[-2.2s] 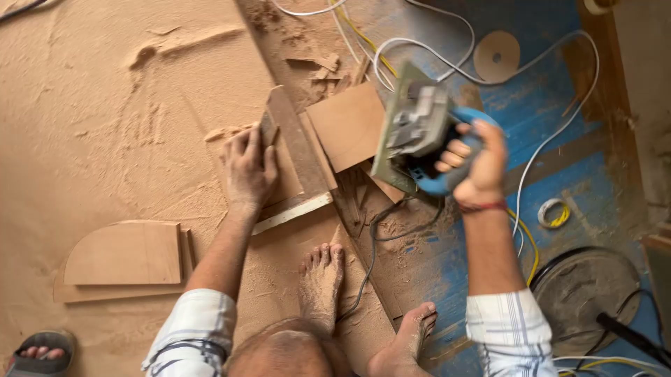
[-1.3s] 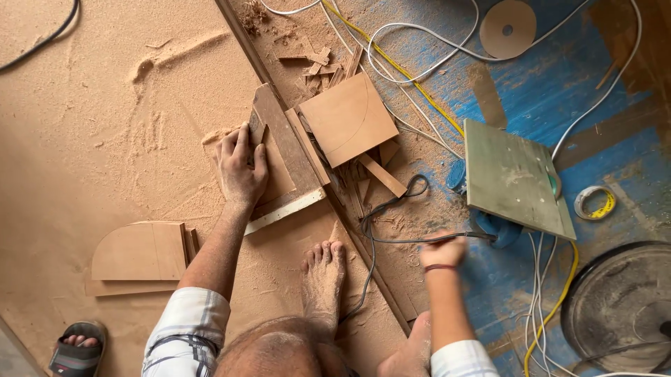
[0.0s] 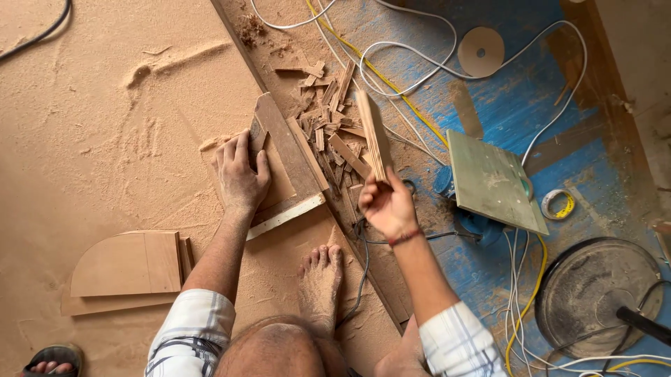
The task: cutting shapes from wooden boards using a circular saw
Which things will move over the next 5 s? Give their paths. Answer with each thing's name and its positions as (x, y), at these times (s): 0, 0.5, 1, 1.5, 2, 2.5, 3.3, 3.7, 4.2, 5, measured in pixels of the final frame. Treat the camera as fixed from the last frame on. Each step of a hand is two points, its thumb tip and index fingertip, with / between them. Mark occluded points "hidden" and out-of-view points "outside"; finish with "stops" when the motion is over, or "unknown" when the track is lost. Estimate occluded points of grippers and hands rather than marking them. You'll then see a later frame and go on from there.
small square board with pencilled arc: (373, 138) (365, 174) (294, 279) (246, 284) (235, 293) (235, 293) (235, 293) (226, 304) (252, 272) (337, 197)
brown triangular set square with white edge: (284, 171) (286, 169) (282, 170) (281, 169) (279, 168) (189, 180) (88, 276) stops
larger wooden board with pencil marks: (268, 176) (268, 176) (268, 176) (268, 176) (268, 176) (268, 176) (268, 176) (268, 176) (268, 176) (172, 124)
left hand: (260, 154)/(243, 131) (261, 153)/(244, 131) (260, 153)/(243, 128) (262, 150)/(242, 127) (259, 150)/(243, 129) (163, 183)/(146, 168) (112, 353)/(120, 359) (211, 343)/(213, 339) (210, 295)/(222, 288) (214, 158)/(172, 115)
right hand: (390, 165)/(376, 175) (387, 204)/(374, 213) (327, 303)/(338, 297) (282, 268)/(283, 253) (331, 238)/(327, 237) (335, 233)/(329, 234) (327, 237)/(323, 239) (292, 258)/(288, 257) (307, 270)/(299, 257) (384, 213)/(373, 204)

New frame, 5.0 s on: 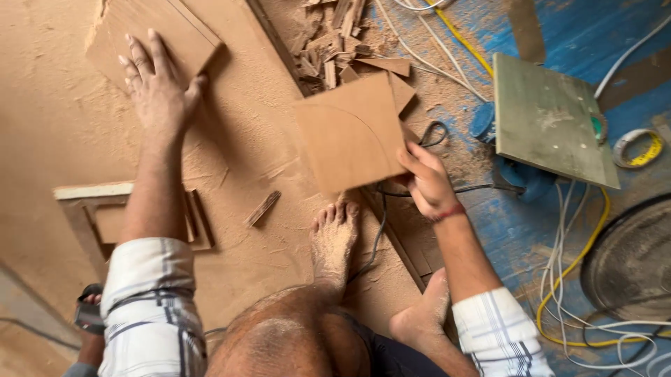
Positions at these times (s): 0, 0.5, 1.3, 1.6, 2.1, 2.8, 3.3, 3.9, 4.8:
blue circular saw with green base plate: (545, 134) (545, 134) (542, 101) (424, 102) (315, 145) (291, 124) (251, 98) (236, 65) outside
small square board with pencilled arc: (350, 132) (307, 107) (299, 70) (298, 69) (303, 70) (302, 68) (304, 67) (298, 69) (296, 65)
larger wooden board with pencil marks: (153, 44) (150, 74) stops
left hand: (211, 86)/(154, 32) (283, 107)/(252, 77) (276, 67)/(228, 55) (276, 70)/(237, 53) (302, 65)/(241, 53) (286, 65)/(240, 53) (283, 68)/(241, 51) (281, 66)/(238, 47) (281, 61)/(238, 42)
right hand: (403, 150)/(392, 139) (427, 168)/(414, 178) (572, 148)/(565, 145) (617, 61)/(526, 83) (439, 161)/(420, 164) (415, 140)/(406, 151) (398, 102)/(395, 114) (385, 53)/(383, 75) outside

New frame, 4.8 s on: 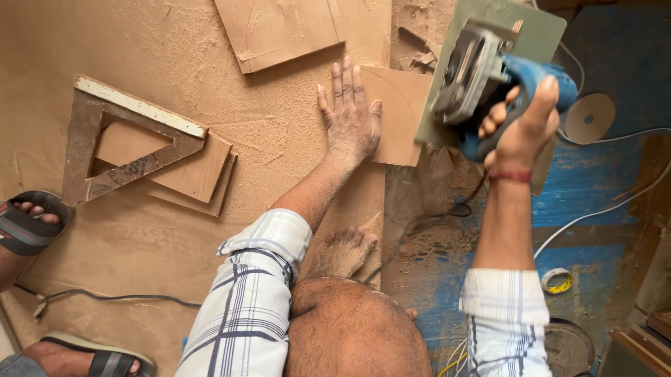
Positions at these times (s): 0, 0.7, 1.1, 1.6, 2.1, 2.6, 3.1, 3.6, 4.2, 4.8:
blue circular saw with green base plate: (495, 82) (477, 199) (456, 198) (456, 191) (462, 184) (464, 173) (468, 165) (471, 151) (469, 125) (498, 96)
small square board with pencilled arc: (390, 115) (388, 117) (391, 115) (395, 116) (384, 134) (385, 133) (393, 128) (394, 129) (387, 123) (386, 120)
left hand: (377, 103)/(353, 67) (369, 104)/(345, 70) (372, 103)/(348, 70) (374, 104)/(347, 71) (362, 113)/(356, 123) (359, 116)/(358, 120) (368, 106)/(366, 103) (372, 102)/(366, 99) (370, 109)/(350, 78) (367, 113)/(345, 73)
right hand: (556, 79)/(513, 97) (517, 231)/(485, 223) (482, 233)/(458, 226) (488, 225)/(460, 224) (498, 209)/(466, 212) (502, 202)/(470, 205) (507, 194)/(474, 198) (516, 179)/(482, 187) (518, 146)/(484, 157) (567, 98)/(521, 109)

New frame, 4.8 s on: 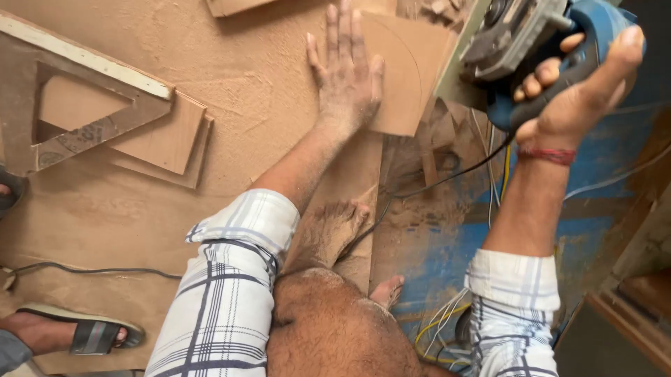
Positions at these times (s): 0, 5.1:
blue circular saw with green base plate: (540, 47) (429, 178)
small square board with pencilled arc: (398, 73) (363, 108)
left hand: (376, 64)/(351, 11) (281, 35)/(267, 37)
right hand: (630, 52)/(564, 64) (462, 205)/(437, 199)

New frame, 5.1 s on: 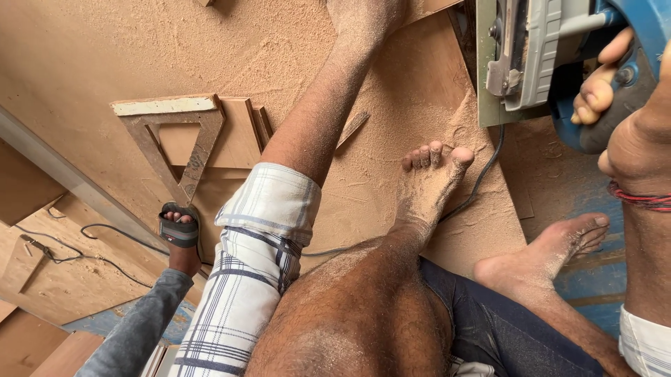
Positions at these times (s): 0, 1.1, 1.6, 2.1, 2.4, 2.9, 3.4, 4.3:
blue circular saw with green base plate: (577, 52) (588, 31) (596, 28) (610, 14) outside outside outside outside
small square board with pencilled arc: (425, 7) outside outside outside outside outside outside outside
left hand: outside/(279, 1) (287, 60)/(286, 69) unknown
right hand: (662, 74)/(608, 79) outside/(635, 69) outside/(646, 56) outside/(666, 42) outside/(648, 55) outside outside unknown

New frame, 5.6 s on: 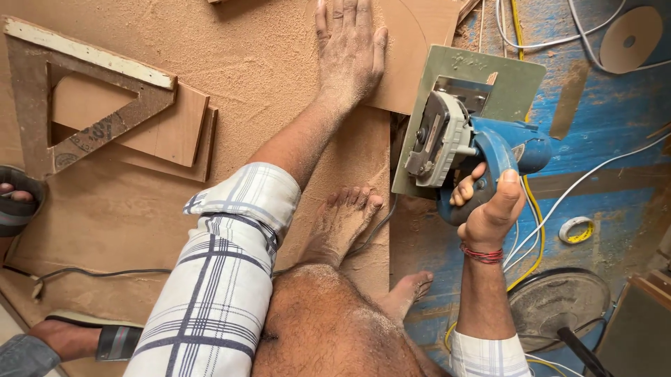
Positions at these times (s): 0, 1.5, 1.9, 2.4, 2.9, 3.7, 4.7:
blue circular saw with green base plate: (470, 136) (472, 108) (482, 90) (486, 56) (498, 19) (501, 121) (474, 118)
right hand: (511, 173)/(480, 172) (531, 148)/(491, 151) (543, 127)/(498, 138) (557, 93)/(511, 106) (579, 44)/(527, 66) (567, 155)/(521, 151) (521, 159)/(485, 160)

